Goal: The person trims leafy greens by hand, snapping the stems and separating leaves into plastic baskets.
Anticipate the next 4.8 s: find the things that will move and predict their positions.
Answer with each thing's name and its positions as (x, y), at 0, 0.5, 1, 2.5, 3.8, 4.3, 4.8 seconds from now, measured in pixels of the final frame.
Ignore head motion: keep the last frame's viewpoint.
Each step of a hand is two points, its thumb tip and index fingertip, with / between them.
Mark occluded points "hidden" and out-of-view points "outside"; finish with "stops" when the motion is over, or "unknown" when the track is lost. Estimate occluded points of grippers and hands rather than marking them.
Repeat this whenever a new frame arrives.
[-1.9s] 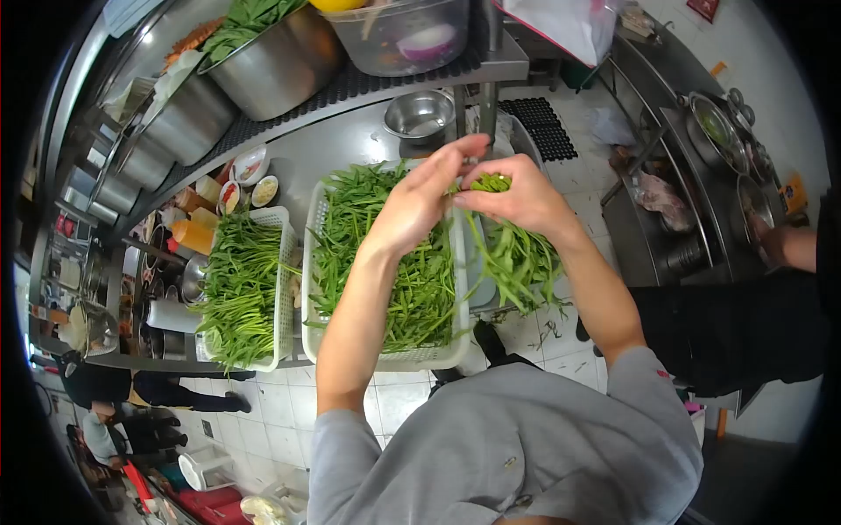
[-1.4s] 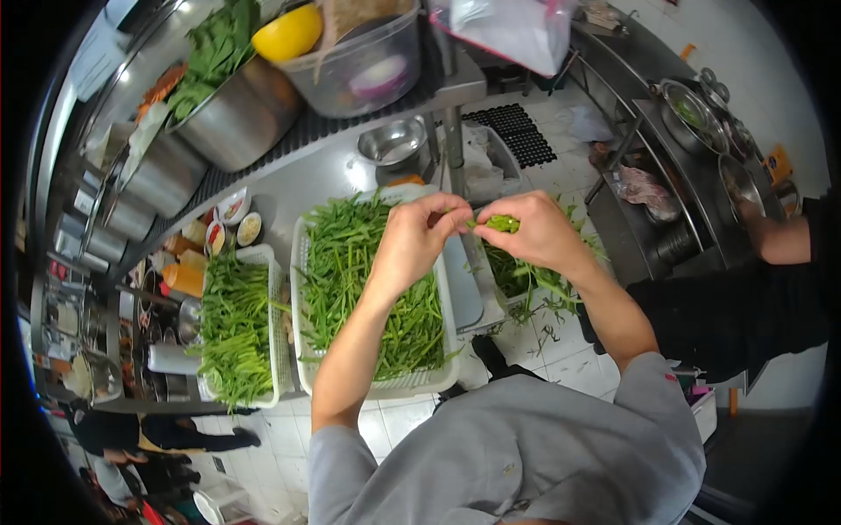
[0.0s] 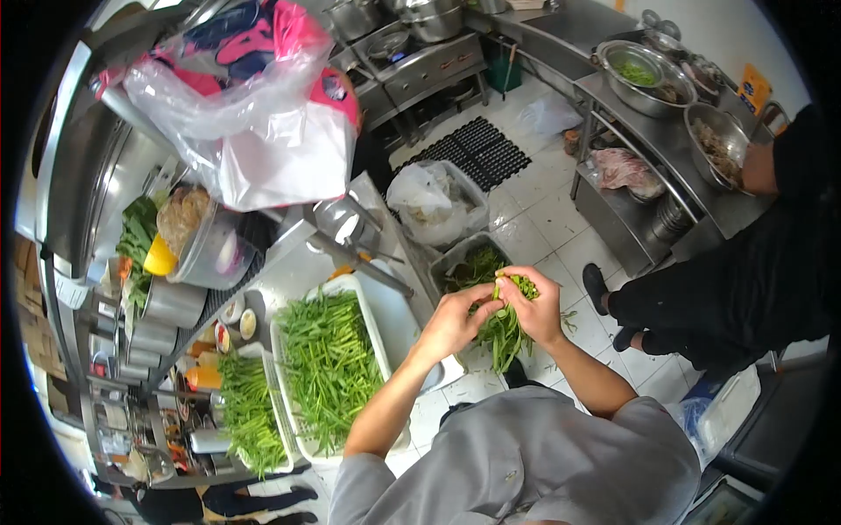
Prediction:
large bunch of water spinach: (509, 318) (422, 350) (367, 357) (481, 367) (519, 417) (524, 407) (527, 384)
left hand: (501, 307)/(502, 289) (417, 383)/(414, 363) (330, 431)/(330, 424) (486, 382)/(453, 346) (527, 410)/(535, 395) (537, 413)/(542, 397) (533, 388)/(545, 369)
right hand: (502, 281)/(500, 275) (408, 307)/(407, 304) (361, 308)/(361, 307) (477, 356)/(467, 338) (524, 379)/(507, 360) (521, 315)/(513, 310) (542, 318)/(493, 339)

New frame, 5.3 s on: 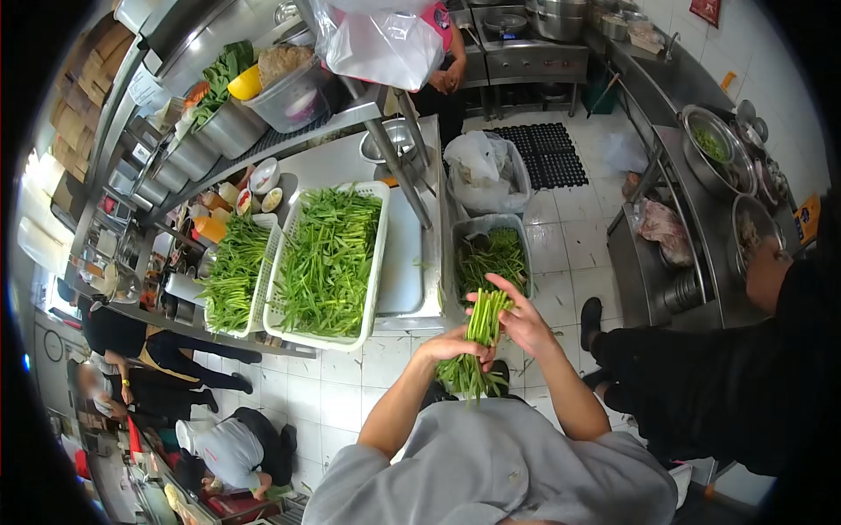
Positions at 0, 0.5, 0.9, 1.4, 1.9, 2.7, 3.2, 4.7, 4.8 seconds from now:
large bunch of water spinach: (477, 344) (458, 342) (465, 307) (491, 276) (501, 311) (245, 288) (242, 281) hidden hidden
left hand: (485, 356)/(492, 348) (459, 348)/(480, 337) (439, 330)/(483, 314) (470, 294)/(426, 232) (495, 342)/(460, 248) (250, 306)/(241, 285) (246, 288)/(232, 260) (286, 225)/(290, 225) (263, 217)/(267, 216)
right hand: (499, 309)/(488, 280) (468, 311)/(443, 283) (461, 258)/(454, 263) (481, 239)/(481, 239) (475, 299)/(476, 293) (297, 310)/(308, 234) (328, 289)/(327, 260) (317, 230)/(322, 225) (309, 210)/(315, 211)

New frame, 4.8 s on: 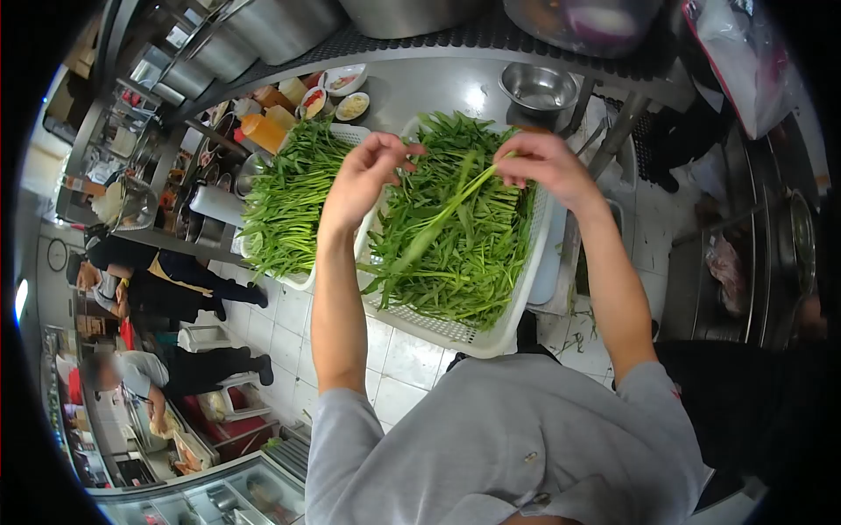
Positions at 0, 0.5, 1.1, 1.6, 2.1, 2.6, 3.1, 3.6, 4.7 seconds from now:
small bunch of water spinach stalks: (447, 213) (453, 215) (491, 259) (623, 307) (642, 344) (656, 326) (664, 320) (542, 260) (585, 227)
left hand: (401, 150)/(406, 149) (468, 208)/(476, 193) (510, 234)/(512, 238) (601, 208)/(613, 193) (622, 324)/(619, 315) (643, 309)/(637, 300) (489, 199)/(480, 193) (428, 167)/(435, 165) (429, 222)/(430, 216)
right hand: (498, 167)/(498, 169) (494, 170)/(490, 174) (526, 225)/(522, 216) (619, 256)/(607, 254) (629, 326)/(632, 317) (651, 310)/(654, 309) (692, 287)/(672, 266) (573, 190)/(539, 190) (628, 154)/(604, 146)

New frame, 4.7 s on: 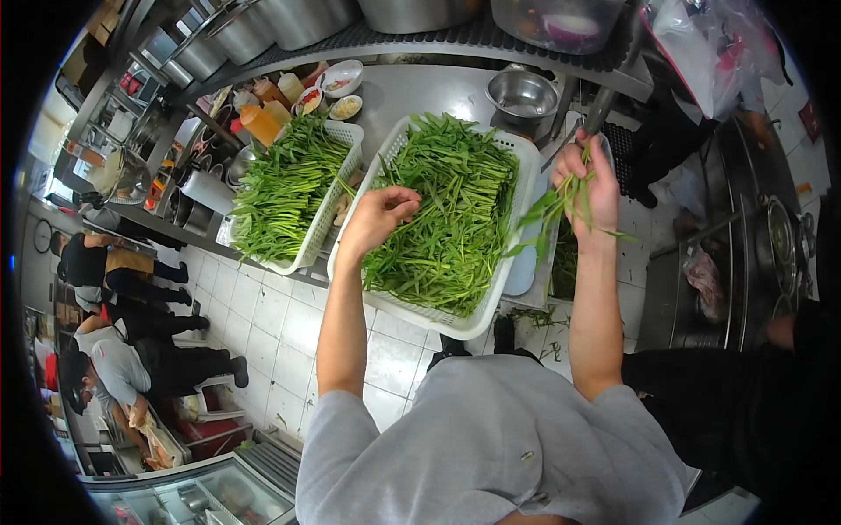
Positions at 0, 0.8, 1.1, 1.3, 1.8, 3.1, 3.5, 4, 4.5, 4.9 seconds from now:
small bunch of water spinach stalks: (559, 203) (525, 209) (500, 190) (513, 203) (641, 245) (651, 243) (625, 246) (657, 274) (636, 296) (628, 302)
single water spinach stalk: hidden (425, 192) (439, 206) (473, 210) (594, 228) (608, 231) hidden hidden hidden hidden
left hand: (415, 205)/(416, 201) (439, 146)/(433, 145) (448, 139)/(445, 140) (447, 160)/(449, 146) (617, 198)/(616, 196) (592, 191)/(593, 184) (600, 243)/(611, 231) (616, 240)/(617, 229) (475, 204)/(487, 191) (458, 230)/(466, 219)
right hand: (596, 138)/(575, 132) (495, 164)/(493, 165) (443, 162)/(448, 160) (453, 172)/(460, 171) (626, 189)/(623, 191) (633, 195)/(626, 194) (613, 246)/(613, 242) (642, 252)/(644, 251) (666, 243)/(651, 238) (635, 244)/(627, 244)

